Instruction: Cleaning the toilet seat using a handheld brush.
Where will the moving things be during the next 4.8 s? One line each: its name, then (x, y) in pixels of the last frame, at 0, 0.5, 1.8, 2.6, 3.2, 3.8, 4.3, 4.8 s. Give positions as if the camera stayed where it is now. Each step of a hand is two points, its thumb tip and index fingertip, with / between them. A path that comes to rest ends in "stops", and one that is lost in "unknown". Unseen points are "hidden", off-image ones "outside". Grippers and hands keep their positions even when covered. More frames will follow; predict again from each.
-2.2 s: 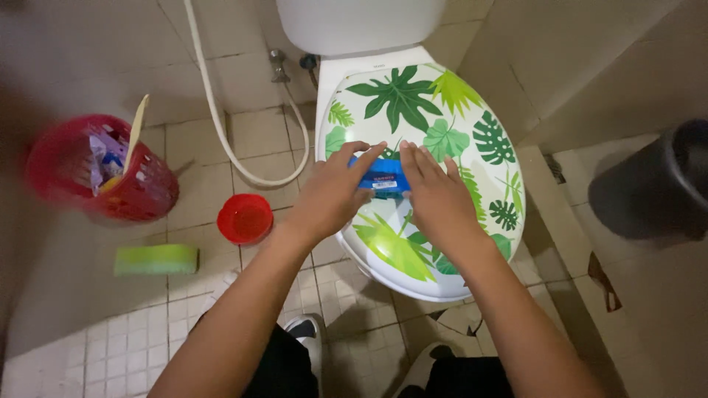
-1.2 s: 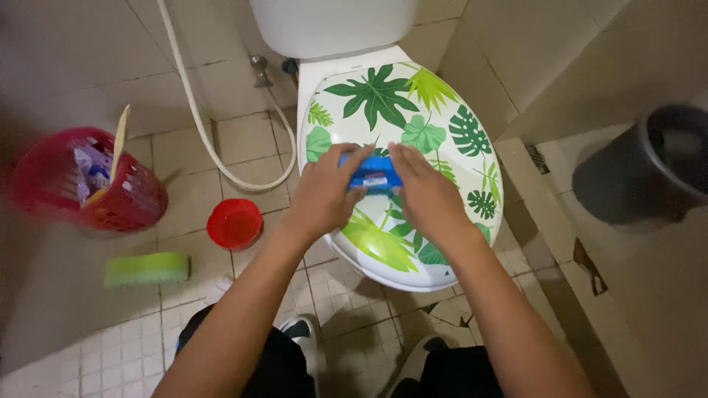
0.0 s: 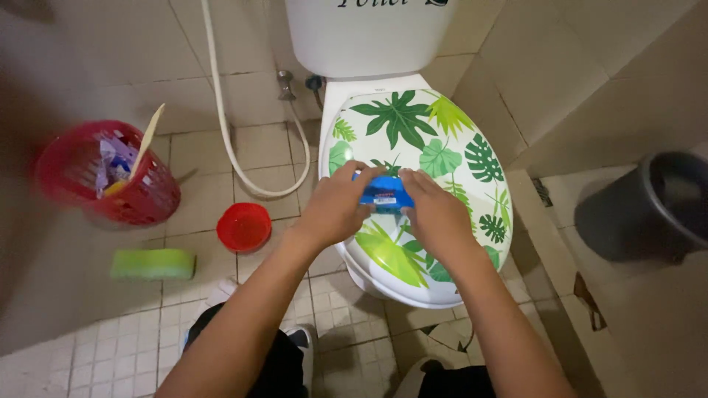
blue scrub brush: (385, 193) (399, 202) (460, 226) (429, 251) (424, 248) (409, 249) (430, 219) (388, 206)
left hand: (367, 213)/(379, 168) (382, 222)/(399, 181) (401, 217)/(418, 189) (409, 219)/(425, 195) (400, 215)/(421, 194) (393, 212)/(416, 193) (393, 206)/(413, 186) (364, 224)/(383, 179)
right hand: (405, 212)/(402, 172) (418, 222)/(418, 180) (458, 253)/(468, 212) (442, 272)/(448, 228) (437, 269)/(441, 224) (424, 269)/(425, 222) (438, 241)/(441, 198) (401, 229)/(393, 186)

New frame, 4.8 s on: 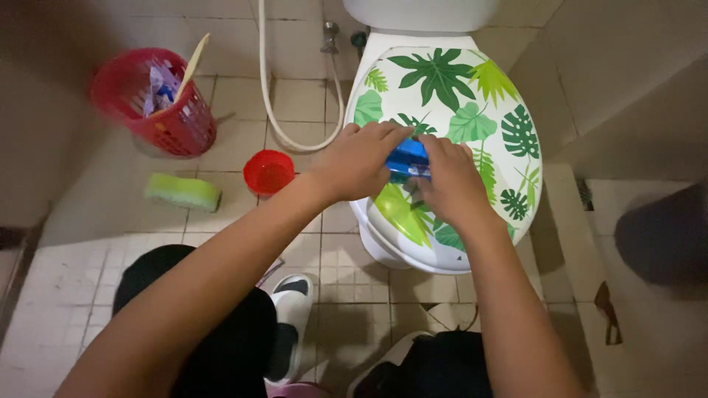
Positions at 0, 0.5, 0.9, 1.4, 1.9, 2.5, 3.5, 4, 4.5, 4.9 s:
blue scrub brush: (408, 159) (419, 151) (423, 149) (426, 140) (414, 138) (399, 139) (378, 139) (372, 136) (390, 79) (398, 63)
left hand: (381, 172)/(408, 130) (400, 173)/(415, 122) (403, 168)/(416, 119) (412, 153)/(424, 109) (398, 150)/(405, 114) (380, 129)/(385, 111) (360, 134)/(367, 117) (350, 119)/(363, 96) (347, 111)/(358, 74) (353, 112)/(365, 79)
right hand: (417, 185)/(417, 139) (427, 173)/(426, 128) (431, 168)/(427, 123) (429, 161)/(430, 114) (416, 157)/(425, 100) (425, 145)/(418, 122) (384, 155)/(386, 116) (381, 157)/(378, 113) (393, 98)/(398, 61) (403, 82)/(407, 43)

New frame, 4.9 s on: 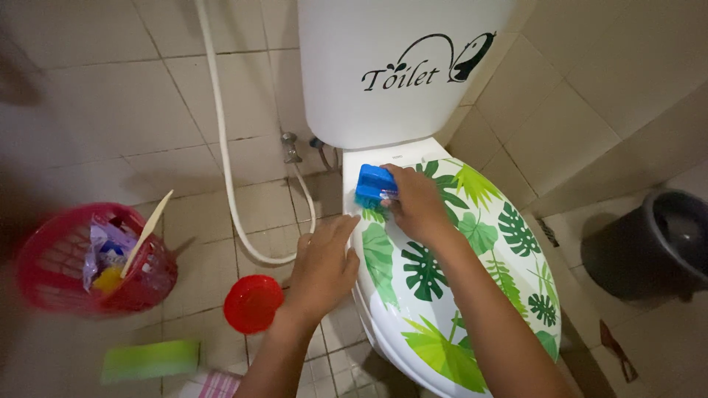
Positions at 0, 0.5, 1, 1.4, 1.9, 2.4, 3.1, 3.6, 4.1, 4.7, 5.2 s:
blue scrub brush: (377, 186) (377, 199) (399, 206) (390, 215) (415, 222) (499, 258) (517, 285) (500, 294) (484, 310) (488, 304) (492, 306)
left hand: (351, 254)/(355, 216) (359, 238)/(352, 194) (368, 240)/(376, 197) (368, 238)/(372, 195) (395, 249)/(404, 204) (436, 288)/(458, 255) (446, 321)/(475, 278) (438, 307)/(477, 273) (442, 312)/(475, 274) (452, 326)/(489, 279) (476, 332)/(500, 284)
right hand: (386, 202)/(383, 167) (386, 216)/(385, 182) (406, 226)/(405, 189) (399, 231)/(399, 196) (421, 238)/(425, 204) (495, 278)/(510, 243) (515, 306)/(532, 269) (497, 319)/(506, 278) (488, 334)/(492, 287) (483, 325)/(494, 275) (496, 334)/(506, 280)

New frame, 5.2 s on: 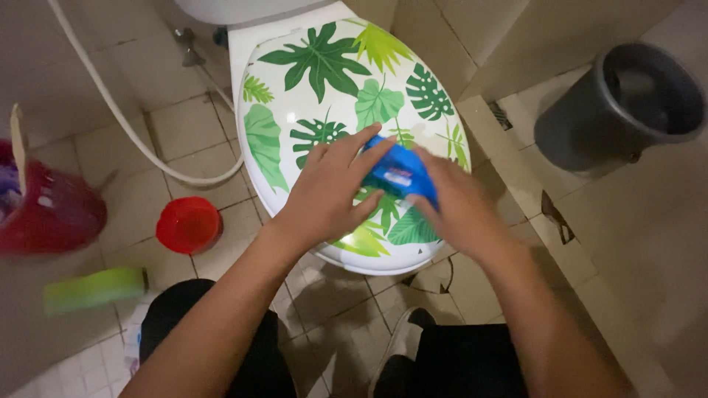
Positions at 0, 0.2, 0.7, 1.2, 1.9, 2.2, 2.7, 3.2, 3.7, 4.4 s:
blue scrub brush: (396, 171) (381, 179) (384, 175) (387, 163) (384, 163) (381, 173) (382, 173) (385, 161) (379, 165) (330, 162)
left hand: (378, 198)/(390, 140) (377, 198)/(390, 139) (377, 196)/(390, 146) (377, 188)/(395, 132) (381, 187)/(391, 138) (377, 197)/(389, 148) (378, 195)/(390, 146) (380, 181)/(392, 133) (373, 185)/(385, 139) (328, 187)/(332, 133)
right hand: (410, 203)/(417, 146) (396, 203)/(397, 148) (405, 195)/(398, 142) (407, 188)/(408, 123) (397, 186)/(402, 126) (397, 202)/(400, 136) (395, 195)/(403, 134) (399, 192)/(401, 118) (395, 191)/(397, 128) (342, 190)/(343, 127)

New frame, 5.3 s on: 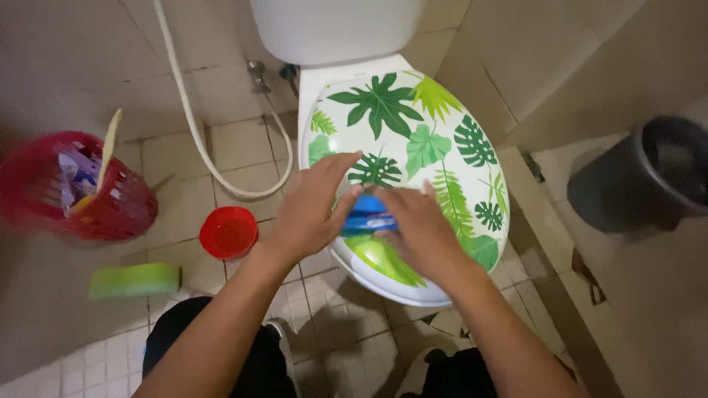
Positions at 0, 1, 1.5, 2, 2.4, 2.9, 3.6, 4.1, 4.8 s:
blue scrub brush: (368, 216) (431, 203) (435, 223) (435, 219) (467, 201) (461, 198) (454, 210) (410, 239) (421, 235)
left hand: (358, 195)/(359, 153) (390, 198)/(397, 164) (408, 203)/(419, 172) (412, 199)/(422, 172) (405, 199)/(415, 174) (407, 199)/(416, 174) (404, 201)/(413, 176) (403, 195)/(412, 175) (408, 206)/(421, 183)
right hand: (383, 236)/(380, 184) (434, 230)/(438, 180) (442, 249)/(444, 198) (445, 240)/(455, 187) (471, 226)/(486, 177) (461, 225)/(471, 176) (454, 236)/(460, 187) (419, 261)/(423, 205) (428, 255)/(432, 201)

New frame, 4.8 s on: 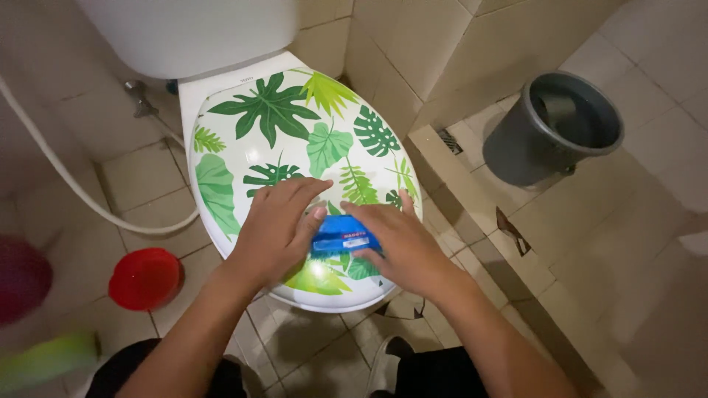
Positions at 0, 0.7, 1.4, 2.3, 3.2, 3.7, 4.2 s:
blue scrub brush: (345, 237) (339, 242) (364, 214) (384, 195) (365, 189) (358, 181) (358, 184)
left hand: (319, 214)/(329, 186) (317, 206)/(323, 178) (353, 239)/(356, 191) (384, 211)/(387, 172) (357, 205)/(366, 158) (334, 196)/(326, 141) (338, 218)/(329, 149)
right hand: (357, 255)/(348, 200) (354, 263)/(339, 211) (369, 236)/(372, 182) (400, 218)/(406, 165) (376, 210)/(373, 159) (377, 195)/(378, 154) (381, 200)/(380, 157)

